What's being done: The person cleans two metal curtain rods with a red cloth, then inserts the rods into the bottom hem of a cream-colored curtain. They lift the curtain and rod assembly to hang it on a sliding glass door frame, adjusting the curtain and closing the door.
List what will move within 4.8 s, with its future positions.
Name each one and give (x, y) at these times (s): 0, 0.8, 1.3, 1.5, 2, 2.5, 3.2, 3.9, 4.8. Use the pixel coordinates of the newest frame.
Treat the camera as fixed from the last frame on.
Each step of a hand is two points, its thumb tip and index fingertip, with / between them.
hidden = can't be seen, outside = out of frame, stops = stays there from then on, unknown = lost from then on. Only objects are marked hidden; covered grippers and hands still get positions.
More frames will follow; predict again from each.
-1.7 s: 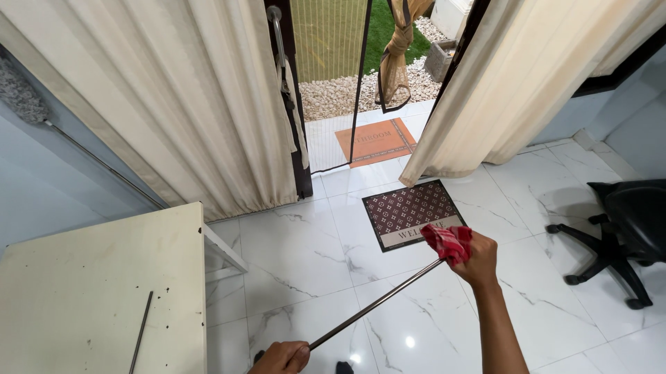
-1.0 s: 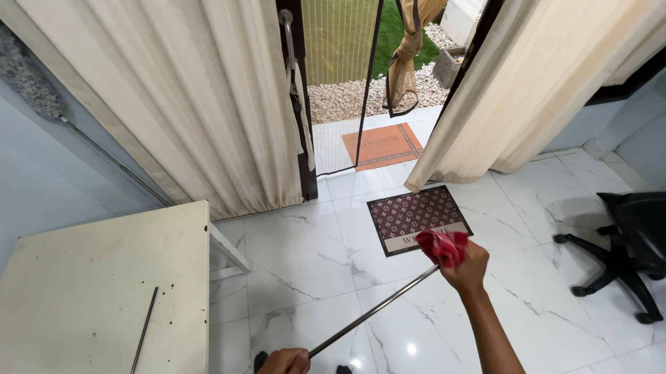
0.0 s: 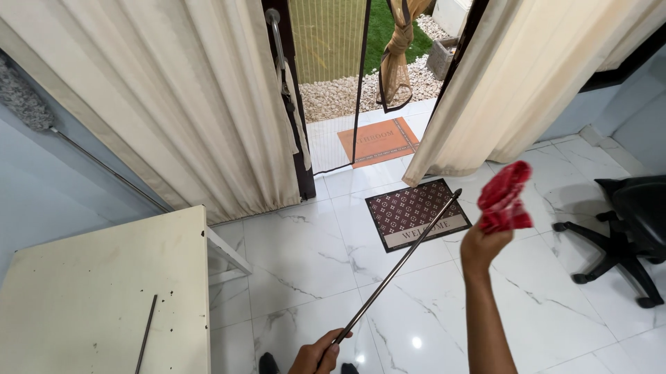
red checked cloth: (504, 198) (404, 213) (375, 234) (325, 309) (331, 291) (378, 217) (367, 249) (384, 274) (389, 221)
metal curtain rod with finial: (393, 272) (383, 260) (371, 250) (346, 236) (350, 236) (369, 247) (372, 247) (344, 228) (390, 231)
left hand: (336, 341)/(347, 337) (347, 332)/(352, 320) (294, 329)/(350, 308) (269, 313)/(319, 292) (278, 313)/(329, 300) (304, 322)/(341, 310) (334, 324)/(339, 318) (316, 316)/(325, 310) (334, 315)/(343, 315)
right hand: (482, 210)/(486, 199) (397, 225)/(409, 195) (370, 247)/(372, 220) (330, 325)/(326, 304) (324, 316)/(343, 271) (372, 227)/(375, 202) (358, 263)/(363, 237) (397, 275)/(400, 260) (410, 219)/(393, 207)

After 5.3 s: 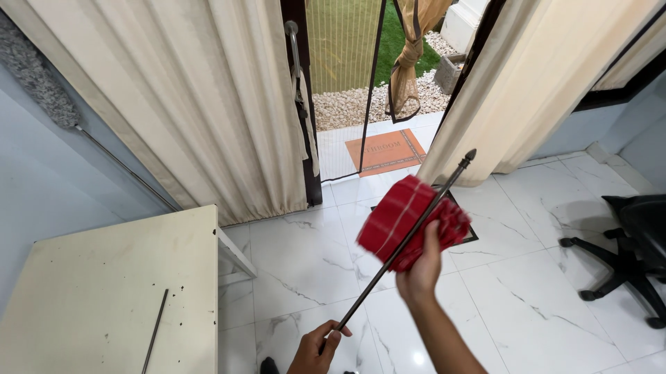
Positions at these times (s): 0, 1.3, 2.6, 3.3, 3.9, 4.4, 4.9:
red checked cloth: (411, 223) (336, 292) (379, 247) (422, 195) (397, 251) (328, 282) (304, 302)
metal curtain rod with finial: (402, 246) (398, 206) (397, 228) (369, 254) (192, 320) (160, 359) (155, 367)
left hand: (339, 329)/(347, 337) (343, 298)/(303, 271) (342, 318)/(349, 320) (320, 334)/(329, 340) outside outside outside
right hand: (437, 224)/(418, 210) (363, 283)/(348, 273) (403, 237)/(379, 231) (447, 191)/(429, 181) (418, 244)/(405, 237) (345, 268)/(334, 264) (321, 286)/(310, 286)

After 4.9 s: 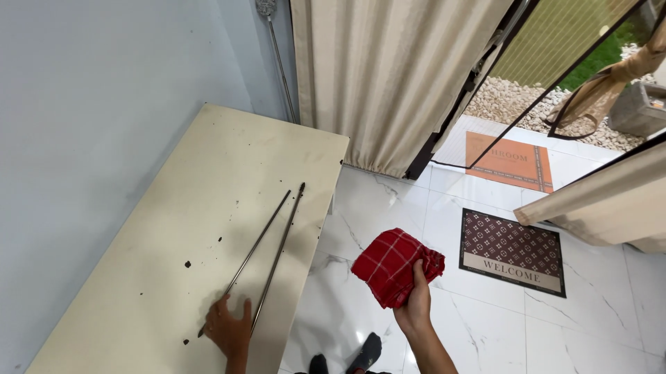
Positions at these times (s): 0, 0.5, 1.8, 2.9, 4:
red checked cloth: (395, 267) (388, 282) (402, 328) (455, 310) (560, 286)
metal curtain rod with finial: (246, 261) (242, 248) (468, 290) (494, 324) (508, 333)
left hand: (248, 302)/(228, 298) (212, 302)/(205, 304) (377, 336)/(384, 335) (387, 339)/(377, 331) (386, 329)/(363, 342)
right hand: (422, 262)/(406, 255) (414, 283)/(402, 274) (425, 335)/(410, 317) (490, 322)/(469, 296) (619, 312)/(580, 267)

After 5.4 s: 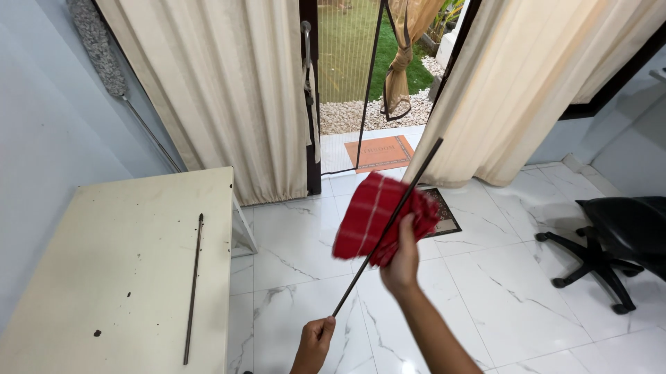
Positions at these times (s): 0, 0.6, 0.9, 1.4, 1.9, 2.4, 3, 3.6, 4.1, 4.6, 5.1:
red checked cloth: (383, 219) (394, 220) (342, 286) (430, 211) (415, 229) (422, 229) (412, 235) (466, 249) (336, 311) (340, 294) (397, 221)
metal curtain rod with finial: (381, 237) (389, 240) (390, 229) (371, 280) (347, 295) (351, 296) (369, 294) (364, 275) (361, 269) (358, 256) (373, 272)
left hand: (334, 315)/(322, 339) (334, 321)/(323, 347) (330, 314)/(331, 325) (299, 353)/outside (265, 351)/outside (268, 354)/outside (308, 355)/outside (310, 350)/(320, 371) (320, 342)/(330, 356) (320, 336)/(334, 353) (326, 347)/(330, 372)
right hand: (410, 215)/(388, 204) (422, 217)/(400, 204) (366, 277)/(347, 269) (454, 201)/(435, 189) (421, 227)/(417, 230) (427, 226)/(422, 234) (404, 246)/(413, 226) (449, 263)/(463, 255) (333, 315)/(338, 286) (339, 314)/(340, 280) (394, 235)/(399, 211)

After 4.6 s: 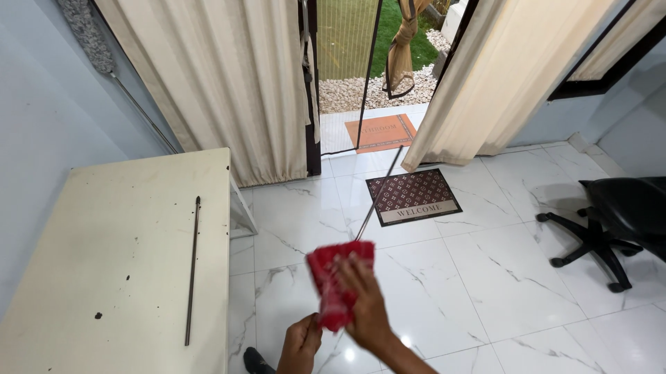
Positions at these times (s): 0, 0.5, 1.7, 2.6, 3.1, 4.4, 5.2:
red checked cloth: (338, 278) (397, 205) (416, 186) (452, 158) (457, 193) (453, 238) (433, 255)
metal curtain rod with finial: (357, 240) (372, 256) (375, 256) (380, 261) (389, 277) (371, 299) (334, 273)
left hand: (319, 318)/(332, 334) (324, 329)/(328, 353) (318, 336)/(315, 363) (319, 341)/(315, 364) (315, 345)/(308, 362) (295, 340)/(286, 351) (261, 290)/(220, 275)
right hand: (337, 298)/(338, 264) (393, 219)/(399, 195) (405, 194)/(419, 174) (448, 167)/(459, 148) (467, 188)/(459, 193) (461, 244)/(463, 247) (437, 251)/(431, 253)

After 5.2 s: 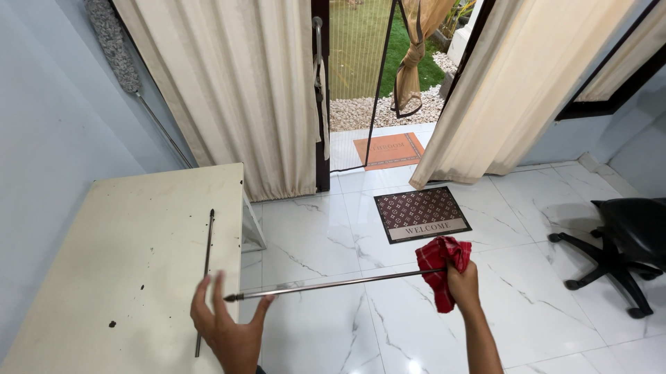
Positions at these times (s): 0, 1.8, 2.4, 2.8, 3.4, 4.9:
red checked cloth: (442, 266) (474, 265) (472, 264) (471, 260) (474, 245) (433, 289)
metal curtain rod with finial: (343, 283) (400, 323) (399, 320) (403, 318) (391, 316) (375, 337)
left hand: (275, 292)/(236, 276) (337, 369)/outside (334, 364)/outside (338, 366)/outside (322, 359)/outside (303, 373)/outside
right hand: (447, 262)/(441, 264) (489, 246)/(472, 257) (492, 255)/(473, 249) (489, 252)/(470, 247) (480, 250)/(480, 239) (440, 297)/(458, 305)

